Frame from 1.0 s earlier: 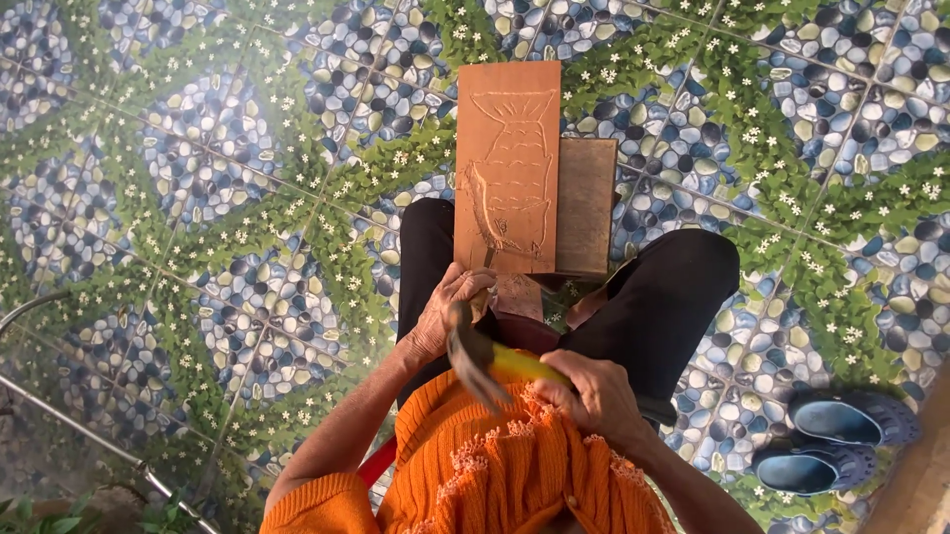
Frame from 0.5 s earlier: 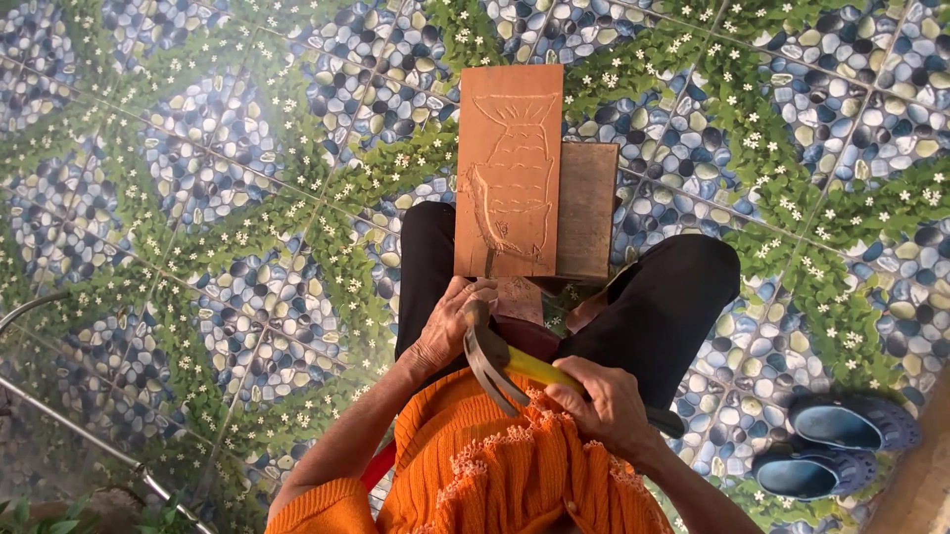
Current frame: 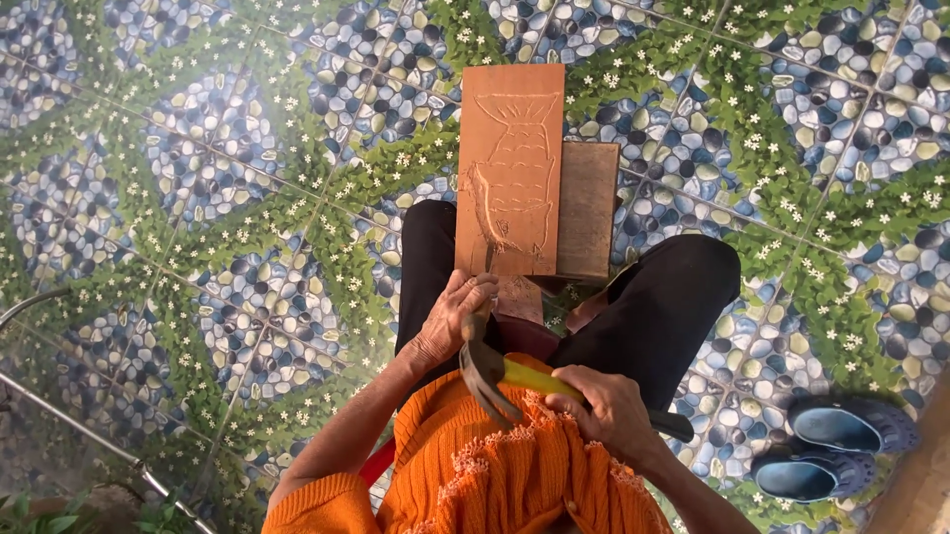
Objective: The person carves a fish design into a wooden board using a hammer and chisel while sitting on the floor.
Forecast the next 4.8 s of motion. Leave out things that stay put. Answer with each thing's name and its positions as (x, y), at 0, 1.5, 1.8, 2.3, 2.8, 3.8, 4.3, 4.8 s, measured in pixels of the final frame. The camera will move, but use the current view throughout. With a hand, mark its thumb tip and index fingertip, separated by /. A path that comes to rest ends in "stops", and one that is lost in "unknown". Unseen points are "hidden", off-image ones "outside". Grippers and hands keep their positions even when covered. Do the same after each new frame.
claw hammer with yellow handle: (528, 378) (526, 373) (546, 348) (592, 332) (661, 311) (665, 307) stops
wooden-handled chisel: (482, 288) (479, 294) (476, 287) (469, 287) (469, 262) (463, 249) (478, 257) (517, 299)
left hand: (494, 301)/(496, 287) (493, 305)/(496, 288) (488, 301)/(490, 281) (478, 299)/(481, 277) (487, 265)/(479, 250) (480, 252)/(472, 240) (494, 255)/(490, 240) (523, 297)/(528, 283)
right hand: (548, 396)/(549, 383) (544, 391)/(547, 386) (561, 375)/(552, 371) (604, 360)/(587, 367) (669, 335)/(644, 345) (672, 333)/(646, 342) stops

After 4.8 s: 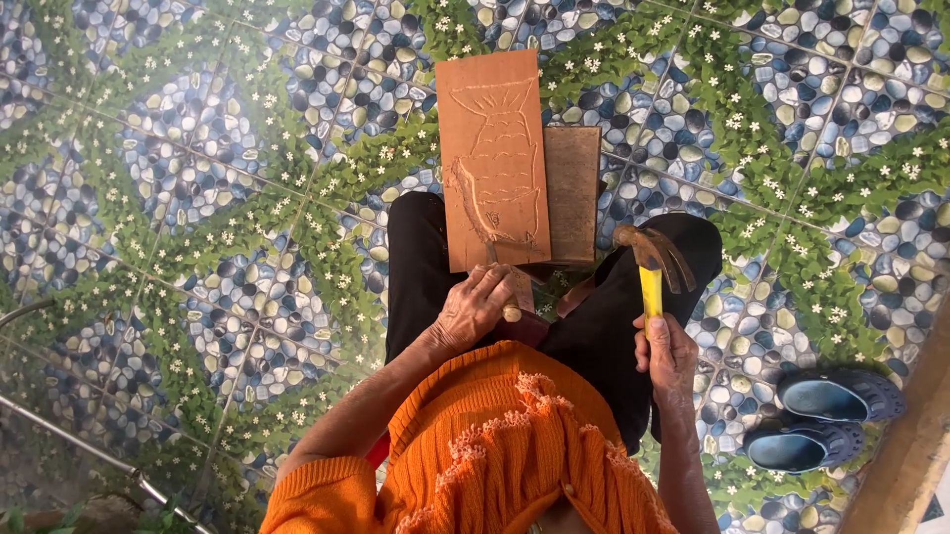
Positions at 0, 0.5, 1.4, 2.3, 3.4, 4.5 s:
wooden-handled chisel: (503, 291) (498, 281) (434, 189) (452, 183) (479, 181) (477, 195)
left hand: (509, 289)/(514, 275) (500, 281)/(510, 267) (451, 205)/(425, 189) (458, 212)/(440, 182) (500, 193)/(492, 177) (501, 204)/(494, 192)

